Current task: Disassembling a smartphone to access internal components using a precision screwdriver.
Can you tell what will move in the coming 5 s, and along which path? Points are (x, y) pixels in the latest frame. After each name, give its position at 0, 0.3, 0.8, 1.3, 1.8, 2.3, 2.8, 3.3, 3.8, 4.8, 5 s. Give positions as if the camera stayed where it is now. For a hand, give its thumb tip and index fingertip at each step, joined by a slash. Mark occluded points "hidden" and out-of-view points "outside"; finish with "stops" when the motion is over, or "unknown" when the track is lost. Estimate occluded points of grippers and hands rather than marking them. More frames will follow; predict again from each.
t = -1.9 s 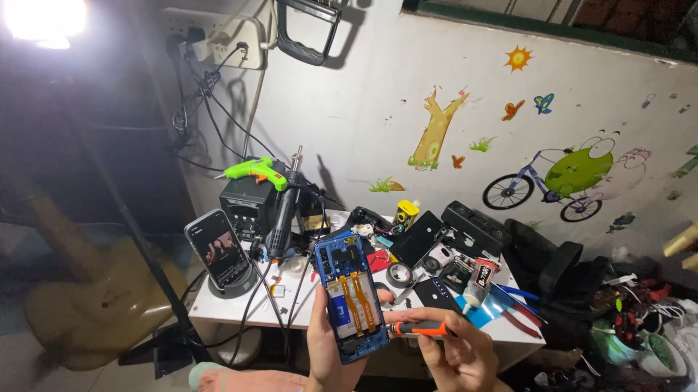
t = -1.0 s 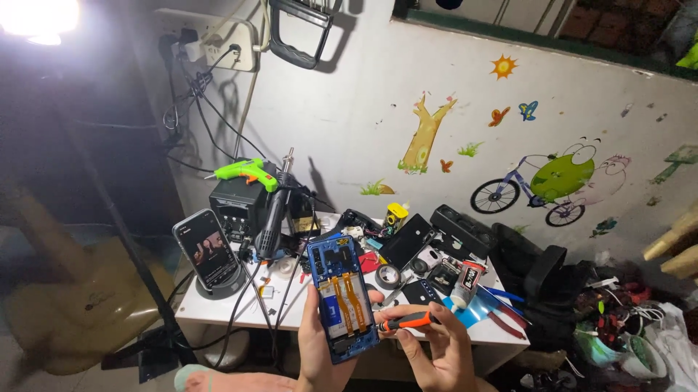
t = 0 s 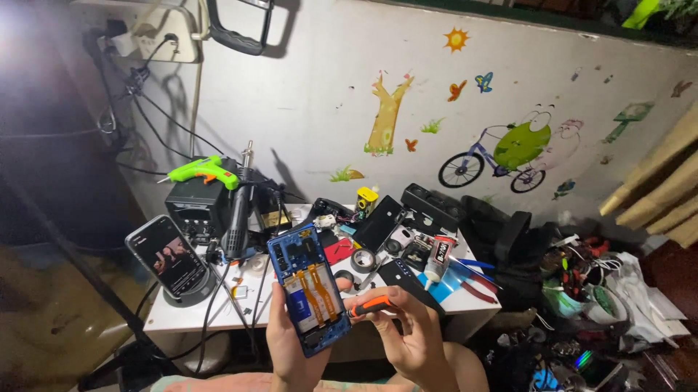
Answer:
right hand: (376, 317)/(386, 287) (371, 316)/(384, 285) (382, 317)/(394, 294) (378, 322)/(396, 297) (385, 325)/(398, 304) (394, 327)/(402, 304) (384, 331)/(397, 312) (392, 329)/(394, 308) (380, 329)/(391, 317) (383, 322)/(396, 297) (378, 325)/(396, 302)

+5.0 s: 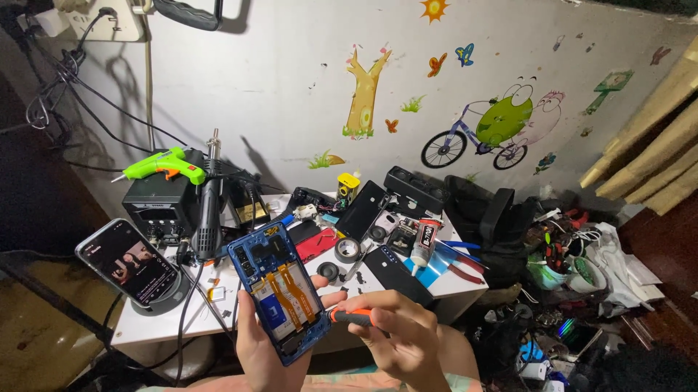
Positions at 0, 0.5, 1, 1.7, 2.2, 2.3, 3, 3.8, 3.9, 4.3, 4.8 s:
opened blue smartphone: (279, 294) (285, 295) (283, 295) (153, 301) (107, 317) (106, 318) (169, 280) (322, 287) (323, 288) (321, 289) (313, 284)
orange and black precision screwdriver: (352, 317) (362, 318) (365, 316) (374, 279) (318, 265) (314, 265) (335, 258) (373, 267) (375, 267) (375, 271) (376, 280)
left hand: (244, 290)/(300, 263) (251, 293)/(302, 263) (249, 297)/(302, 267) (119, 330)/(163, 269) (126, 346)/(119, 299) (129, 342)/(130, 294) (173, 279)/(102, 273) (326, 291)/(331, 299) (327, 292)/(331, 302) stops
right hand: (358, 327)/(374, 305) (354, 324)/(392, 287) (352, 321)/(391, 273) (364, 286)/(400, 264) (311, 270)/(330, 263) (308, 270)/(326, 263) (331, 259)/(354, 244) (379, 265)/(417, 245) (379, 266)/(418, 246) (378, 270)/(418, 249) (374, 283)/(420, 264)

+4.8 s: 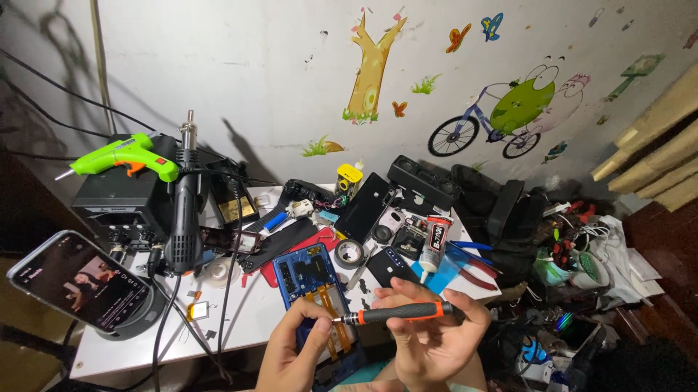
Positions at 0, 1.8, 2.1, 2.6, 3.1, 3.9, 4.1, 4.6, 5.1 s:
opened blue smartphone: (316, 305) (351, 330) (350, 330) (342, 329) (327, 336) (305, 342) (305, 341) (297, 340) (288, 332)
orange and black precision screwdriver: (397, 313) (463, 377) (470, 383) (458, 372) (467, 350) (394, 350) (388, 351) (384, 374) (372, 389)
left hand: (327, 314)/(332, 327) (371, 370)/(363, 364) (369, 368)/(360, 362) (370, 363)/(360, 361) (312, 355)/(248, 286) (276, 343)/(230, 279) (275, 343)/(230, 281) (262, 337)/(237, 281) (251, 325)/(255, 276)
right hand: (395, 317)/(450, 292) (537, 357)/(427, 337) (548, 365)/(442, 368) (530, 354)/(431, 351) (489, 363)/(515, 338) (357, 358)/outside (377, 319)/(344, 358) outside/(414, 361) outside/(385, 378)

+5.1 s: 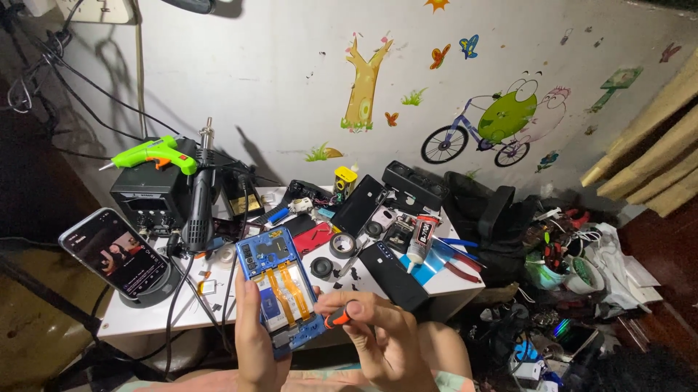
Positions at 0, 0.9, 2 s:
right hand: (351, 326)/(348, 306) (360, 318)/(361, 299) (360, 328)/(367, 316)

